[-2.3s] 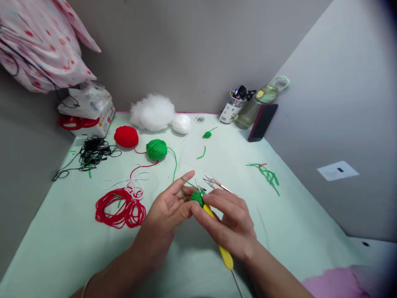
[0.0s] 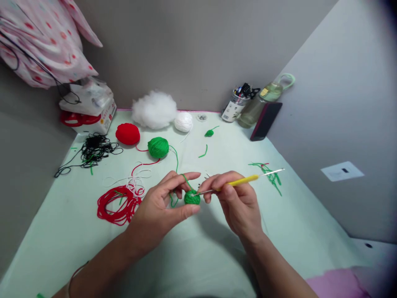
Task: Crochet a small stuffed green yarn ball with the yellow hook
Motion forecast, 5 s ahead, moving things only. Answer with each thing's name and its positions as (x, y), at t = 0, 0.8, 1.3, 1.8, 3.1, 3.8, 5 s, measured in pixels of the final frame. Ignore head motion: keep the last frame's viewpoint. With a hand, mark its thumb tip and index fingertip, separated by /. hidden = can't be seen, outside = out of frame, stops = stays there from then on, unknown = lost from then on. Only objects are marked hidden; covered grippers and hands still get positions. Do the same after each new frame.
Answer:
yellow-handled crochet hook: (239, 181) (250, 225) (237, 240) (251, 206) (241, 205) (236, 185) (250, 191)
small green crocheted ball in progress: (192, 199) (191, 193) (196, 200) (186, 193) (195, 200) (195, 201) (195, 195)
left hand: (201, 202)/(200, 174) (194, 194)/(187, 168) (203, 196)/(201, 173) (195, 198)/(190, 165) (204, 203)/(203, 173) (208, 206)/(199, 173) (199, 189)/(201, 186)
right hand: (224, 185)/(214, 188) (211, 209)/(198, 208) (208, 213)/(196, 212) (221, 201)/(209, 198) (211, 196)/(202, 194) (212, 186)/(203, 186) (224, 186)/(214, 186)

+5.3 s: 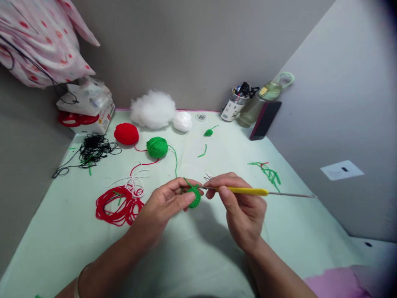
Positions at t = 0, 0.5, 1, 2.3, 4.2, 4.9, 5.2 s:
yellow-handled crochet hook: (245, 190) (237, 202) (231, 208) (234, 177) hidden (248, 229) (245, 227)
small green crocheted ball in progress: (194, 197) (194, 199) (190, 201) (191, 196) (193, 195) (188, 197) (184, 195)
left hand: (198, 190)/(201, 187) (202, 203)/(200, 178) (204, 208)/(189, 167) (196, 198)/(192, 170) (195, 192)/(189, 169) (196, 200)/(191, 167) (195, 201)/(187, 160)
right hand: (221, 186)/(210, 186) (207, 197)/(197, 196) (202, 201)/(189, 198) (217, 183)/(209, 184) unknown

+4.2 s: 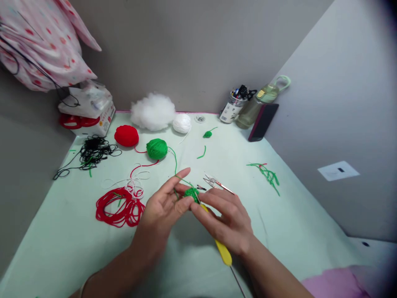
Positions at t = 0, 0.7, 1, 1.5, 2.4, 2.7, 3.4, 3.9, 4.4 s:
yellow-handled crochet hook: hidden (246, 227) (243, 225) (236, 179) (235, 190) (238, 196) (230, 187) (233, 180) (235, 186)
small green crocheted ball in progress: (192, 195) (187, 197) (184, 195) (185, 197) (193, 201) (195, 201) (194, 201) (185, 193) (189, 194)
left hand: (194, 192)/(189, 170) (195, 200)/(191, 168) (194, 201)/(186, 161) (187, 193)/(190, 168) (194, 201)/(195, 168) (199, 206)/(198, 172) (195, 202)/(197, 171) (190, 196)/(185, 163) (193, 195)/(192, 178)

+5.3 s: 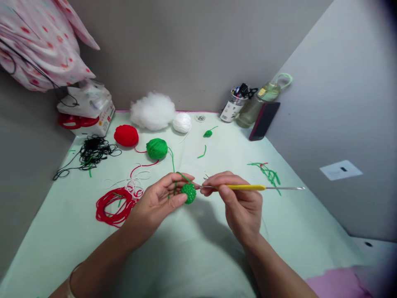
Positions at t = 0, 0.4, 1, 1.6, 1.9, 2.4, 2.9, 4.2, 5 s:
yellow-handled crochet hook: (243, 187) (242, 188) (243, 192) (244, 203) (241, 195) (256, 185) (244, 184) (221, 203) (230, 181)
small green crocheted ball in progress: (189, 194) (187, 195) (188, 195) (191, 196) (192, 197) (190, 195) (192, 197) (188, 218) (187, 200)
left hand: (190, 192)/(193, 180) (186, 190)/(194, 177) (185, 190)/(182, 156) (192, 197)/(183, 157) (191, 196)/(189, 163) (189, 187)/(195, 171) (190, 193)/(197, 173) (190, 222)/(186, 163) (188, 202)/(180, 155)
right hand: (220, 185)/(211, 184) (217, 187)/(209, 188) (216, 188)/(208, 188) (215, 192)/(207, 189) (214, 185)/(208, 184) (230, 180)/(222, 179) (219, 182)/(211, 183) (196, 212)/(190, 203) (215, 184)/(205, 189)

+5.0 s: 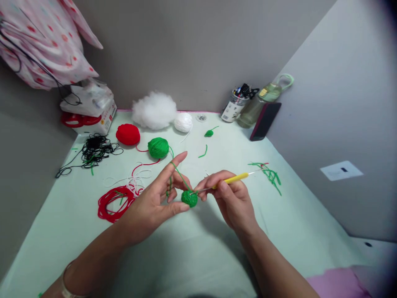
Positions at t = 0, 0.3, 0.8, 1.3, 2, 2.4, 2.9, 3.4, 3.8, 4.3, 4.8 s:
yellow-handled crochet hook: (232, 180) (238, 183) (244, 196) (220, 237) (223, 239) (218, 230) (217, 239) (233, 244) (250, 236) (242, 213) (247, 205)
small green crocheted ball in progress: (190, 199) (190, 200) (190, 197) (189, 193) (193, 194) (191, 191) (196, 198) (194, 199) (195, 198) (198, 198) (193, 196)
left hand: (190, 200)/(183, 154) (191, 204)/(187, 159) (192, 200)/(186, 159) (193, 195)/(179, 160) (199, 195)/(175, 157) (197, 193)/(176, 158) (201, 196)/(187, 165) (202, 197)/(189, 165) (202, 198)/(178, 158) (199, 190)/(190, 168) (197, 192)/(184, 162)
right hand: (218, 183)/(207, 188) (222, 188)/(209, 193) (216, 196)/(203, 200) (197, 202)/(186, 205) (202, 208)/(192, 208) (204, 201)/(191, 198) (199, 209)/(189, 211) (206, 211)/(200, 199) (216, 210)/(201, 203) (213, 197)/(203, 195) (221, 197)/(212, 192)

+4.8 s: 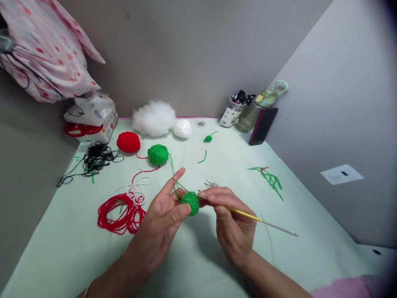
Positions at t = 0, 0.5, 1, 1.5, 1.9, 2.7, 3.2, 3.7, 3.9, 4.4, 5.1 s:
yellow-handled crochet hook: (243, 214) (245, 207) (242, 193) (238, 190) (233, 188) (234, 197) (230, 193) (229, 192) (229, 185) (234, 191) (227, 199)
small green crocheted ball in progress: (190, 204) (184, 200) (182, 207) (185, 208) (189, 206) (193, 204) (191, 208) (187, 204) (186, 202) (186, 204) (189, 209)
left hand: (194, 200)/(182, 169) (190, 199)/(176, 163) (187, 191)/(194, 178) (190, 192)/(192, 174) (192, 193)/(190, 172) (196, 205)/(189, 168) (198, 211)/(186, 167) (193, 209)/(178, 161) (192, 204)/(178, 161) (192, 204)/(180, 163) (196, 212)/(184, 166)
right hand: (217, 205)/(208, 201) (218, 200)/(206, 200) (220, 197)/(212, 200) (218, 193)/(210, 198) (218, 190)/(209, 195) (213, 196)/(206, 197) (210, 198)/(201, 197) (208, 194)/(202, 194) (214, 188)/(205, 190) (212, 194)/(203, 198) (206, 202)/(198, 204)

